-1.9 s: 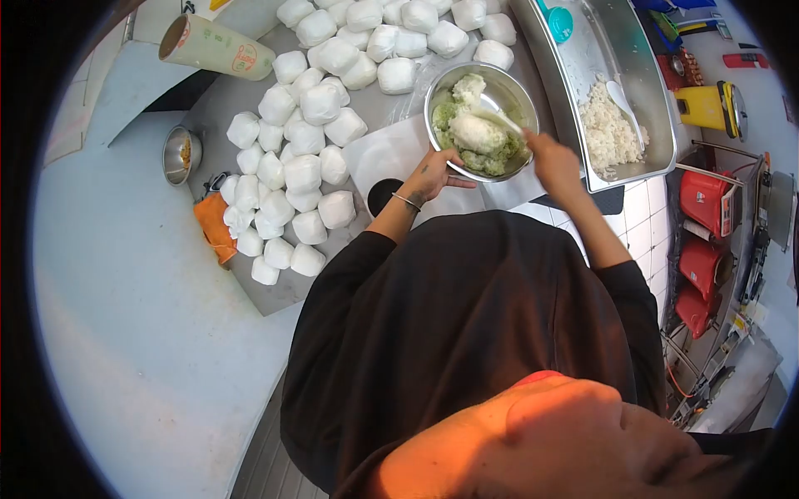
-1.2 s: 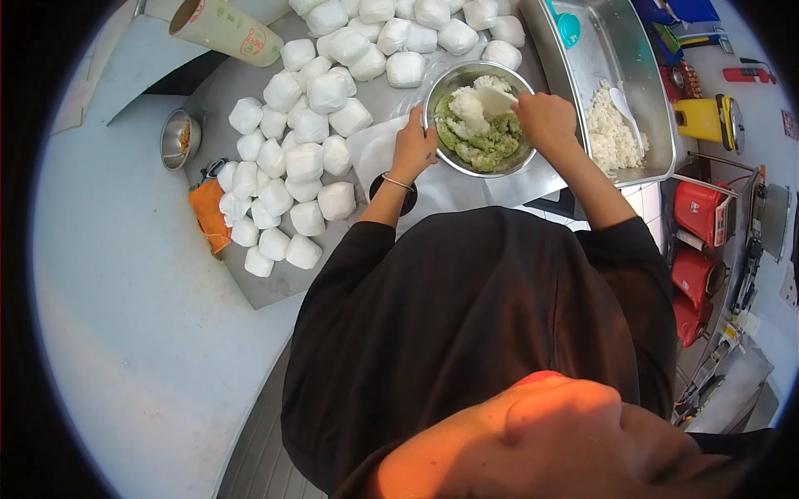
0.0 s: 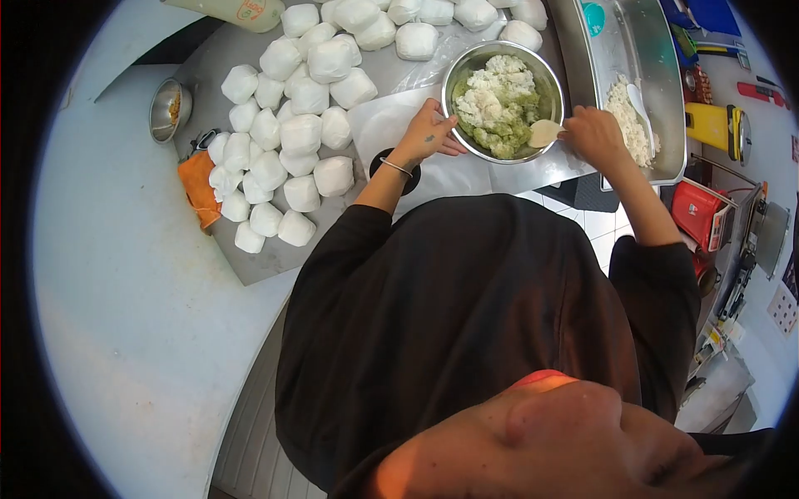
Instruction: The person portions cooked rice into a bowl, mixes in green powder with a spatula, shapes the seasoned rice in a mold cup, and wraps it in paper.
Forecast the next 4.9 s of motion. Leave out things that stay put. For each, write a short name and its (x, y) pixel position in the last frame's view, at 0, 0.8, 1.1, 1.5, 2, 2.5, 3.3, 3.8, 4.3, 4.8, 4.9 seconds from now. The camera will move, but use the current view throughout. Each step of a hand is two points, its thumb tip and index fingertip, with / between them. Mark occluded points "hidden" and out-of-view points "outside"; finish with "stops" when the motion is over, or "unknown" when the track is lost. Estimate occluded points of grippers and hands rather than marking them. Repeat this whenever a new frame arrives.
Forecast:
white plastic rice spatula: (547, 132) (521, 114) (522, 105) (530, 154) (496, 108) (532, 78) (536, 100) (506, 60) (517, 111) (494, 90) (496, 92)
left hand: (457, 115)/(446, 116) (448, 117)/(454, 127) (476, 105)/(486, 114) (450, 88)/(439, 82) (447, 96)/(442, 89) (446, 95)/(443, 88) (445, 77)/(445, 74) (450, 58)/(460, 54) stops
right hand: (557, 138)/(566, 137) (543, 118)/(550, 125) (544, 125)/(540, 122) (544, 141)/(544, 136) (520, 116)/(524, 120) (553, 110)/(551, 109) (562, 116)/(564, 113) (526, 70)/(515, 64) (561, 137)/(541, 112) (521, 97)/(533, 101) (530, 98)/(538, 102)

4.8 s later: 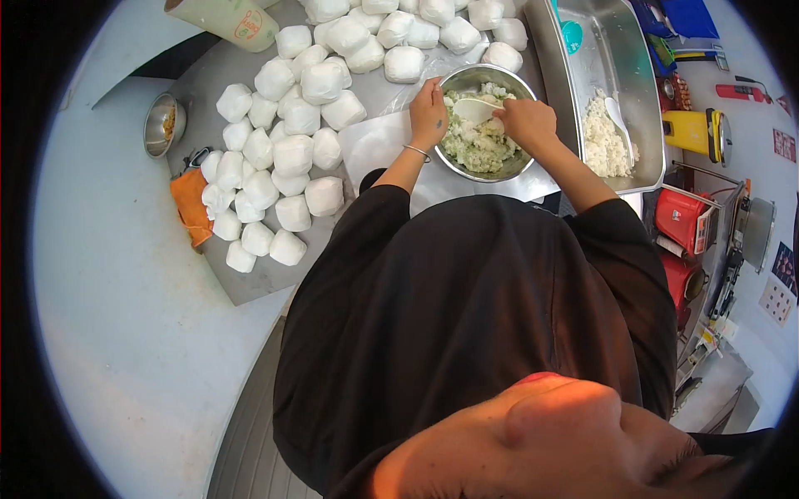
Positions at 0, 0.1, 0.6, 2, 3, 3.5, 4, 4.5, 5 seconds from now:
steel mixing bowl of green rice: (483, 122) (484, 122) (484, 122) (485, 121) (487, 114) (487, 113) (488, 113) (494, 109) (494, 109)
white plastic rice spatula: (477, 110) (479, 112) (516, 124) (528, 102) (494, 112) (494, 112) (483, 132) (489, 135) (520, 128)
left hand: (438, 86)/(443, 80) (436, 86)/(441, 80) (429, 99)/(430, 91) (428, 101)/(431, 93) (438, 133)/(434, 125) (442, 132)/(455, 128) (419, 119)/(460, 118) (452, 162)/(449, 154) (463, 180)/(468, 175)
right hand: (502, 116)/(514, 119) (511, 116)/(519, 120) (528, 128)/(530, 130) (541, 108)/(544, 105) (502, 148)/(506, 137) (522, 129)/(528, 130) (511, 136)/(522, 140) (508, 144)/(520, 149) (535, 136)/(543, 136)

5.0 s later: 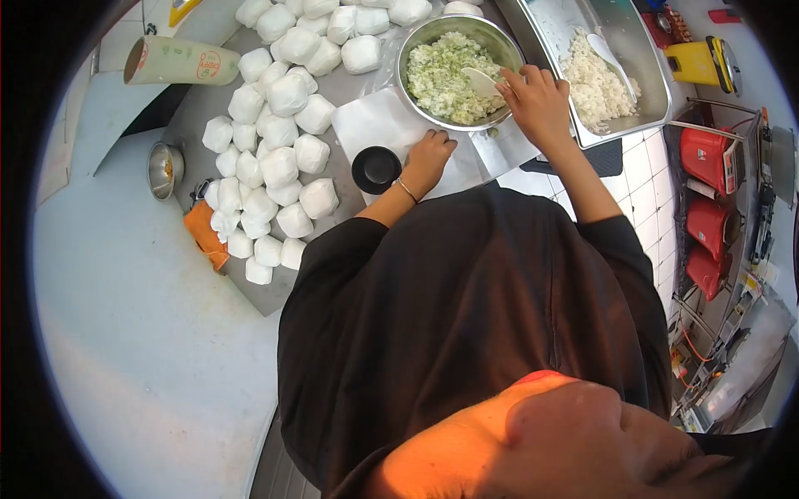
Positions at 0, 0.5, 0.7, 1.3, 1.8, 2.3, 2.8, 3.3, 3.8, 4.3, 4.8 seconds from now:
steel mixing bowl of green rice: (461, 72) (461, 72) (461, 72) (461, 72) (465, 76) (468, 82) stops
white plastic rice spatula: (484, 84) (506, 91) (506, 91) (488, 85) (455, 82) (509, 75) (465, 77) (482, 75) (469, 63) (507, 102) (491, 125)
left hand: (448, 152)/(453, 146) (453, 107)/(454, 99) (451, 97)/(452, 90) (400, 85)/(396, 79) (415, 94)/(407, 97) (421, 104)/(412, 86) (421, 107)/(414, 86) (423, 109)/(416, 90) (422, 110)/(415, 91) (419, 108)/(412, 87) (417, 107)/(409, 87)
right hand: (503, 88)/(513, 85) (496, 138)/(501, 129) (493, 144)/(492, 137) (509, 91)/(512, 82) (490, 92)/(486, 87) (525, 83)/(525, 83) (503, 109)/(485, 82) (514, 92)/(515, 85) (496, 56)/(505, 57) (518, 97)/(529, 89) (492, 128)/(510, 121)

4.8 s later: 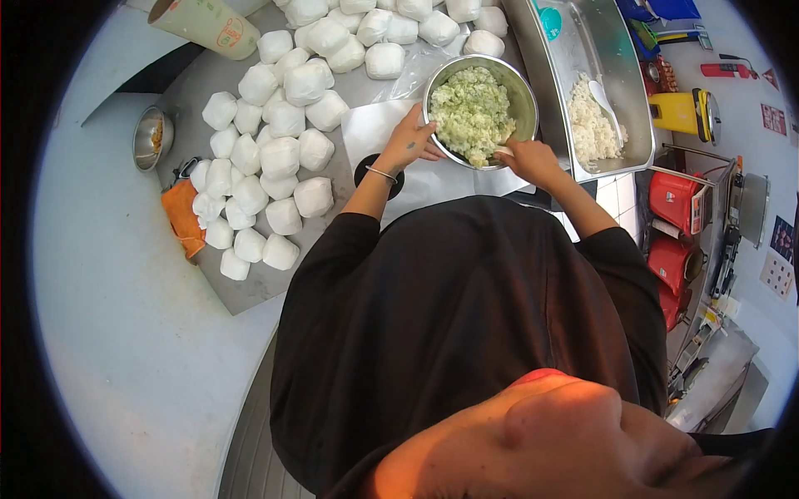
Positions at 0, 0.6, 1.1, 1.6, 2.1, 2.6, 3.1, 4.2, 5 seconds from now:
white plastic rice spatula: (497, 151) (497, 110) (484, 111) (491, 119) (460, 140) (509, 119) (490, 134) (513, 116) (464, 84)
left hand: (434, 123)/(428, 102) (433, 122)/(427, 105) (432, 124)/(428, 106) (433, 126)/(429, 115) (446, 135)/(451, 146) (442, 135)/(445, 143) (445, 134)/(445, 131) (444, 137)/(440, 127) (438, 132)/(437, 122)
right hand: (498, 154)/(514, 151) (518, 121)/(527, 140) (508, 124)/(500, 119) (515, 121)/(516, 119) (464, 152)/(472, 152) (529, 131)/(527, 144) (515, 142)/(519, 143) (537, 129)/(540, 129) (502, 91)/(483, 83)

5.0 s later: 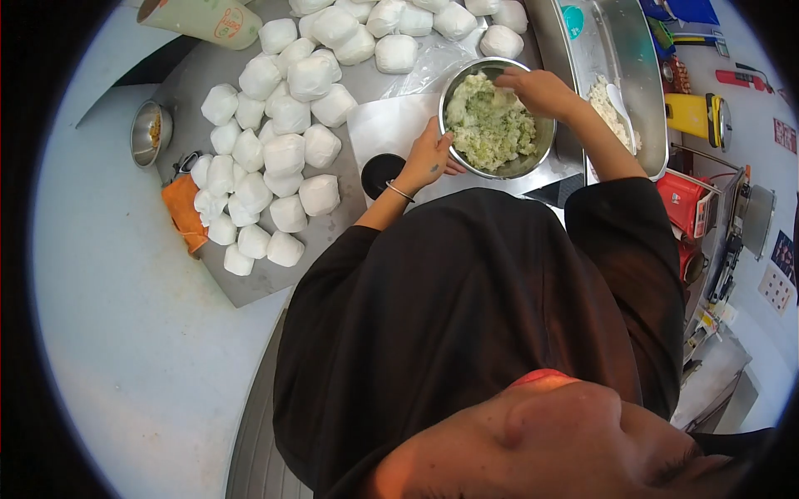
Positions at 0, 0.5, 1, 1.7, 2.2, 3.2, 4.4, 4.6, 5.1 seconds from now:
white plastic rice spatula: (481, 84) (521, 129) (498, 105) (498, 134) (499, 134) (476, 148) (515, 145) (466, 141) (502, 116)
left hand: (452, 134)/(450, 123) (451, 134)/(451, 121) (452, 135)/(450, 121) (452, 133)/(450, 118) (453, 135)/(450, 122) (452, 126)/(447, 130) (448, 113)/(443, 117) (451, 115)/(450, 122) (450, 120)/(449, 129)
right hand: (520, 94)/(501, 85) (556, 154)/(548, 132) (522, 116)/(533, 118) (517, 171)/(515, 155) (525, 145)/(531, 147) (492, 159)/(503, 161) (528, 143)/(543, 158) (478, 148)/(487, 156) (521, 129)/(511, 151)

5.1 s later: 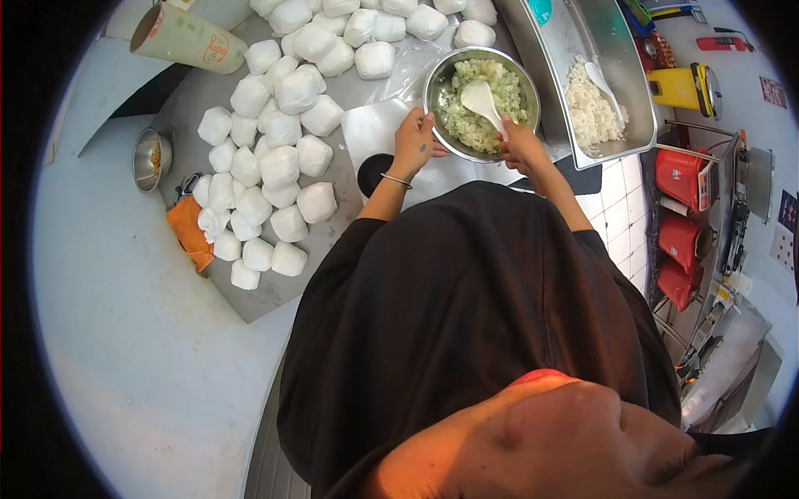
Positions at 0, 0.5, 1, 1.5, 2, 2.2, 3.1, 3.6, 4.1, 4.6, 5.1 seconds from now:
white plastic rice spatula: (483, 105) (516, 80) (502, 77) (530, 105) (469, 76) (477, 103) (476, 86) (524, 121) (507, 130) (472, 110) (486, 95)
right hand: (503, 115)/(497, 138) (533, 103)/(537, 115) (515, 96)/(518, 100) (548, 109)/(551, 106) (503, 78)/(486, 71) (526, 119)/(496, 105) (496, 90)/(505, 85) (531, 108)/(532, 110) (507, 132)/(505, 137) (499, 150)/(495, 126) (507, 95)/(516, 96)

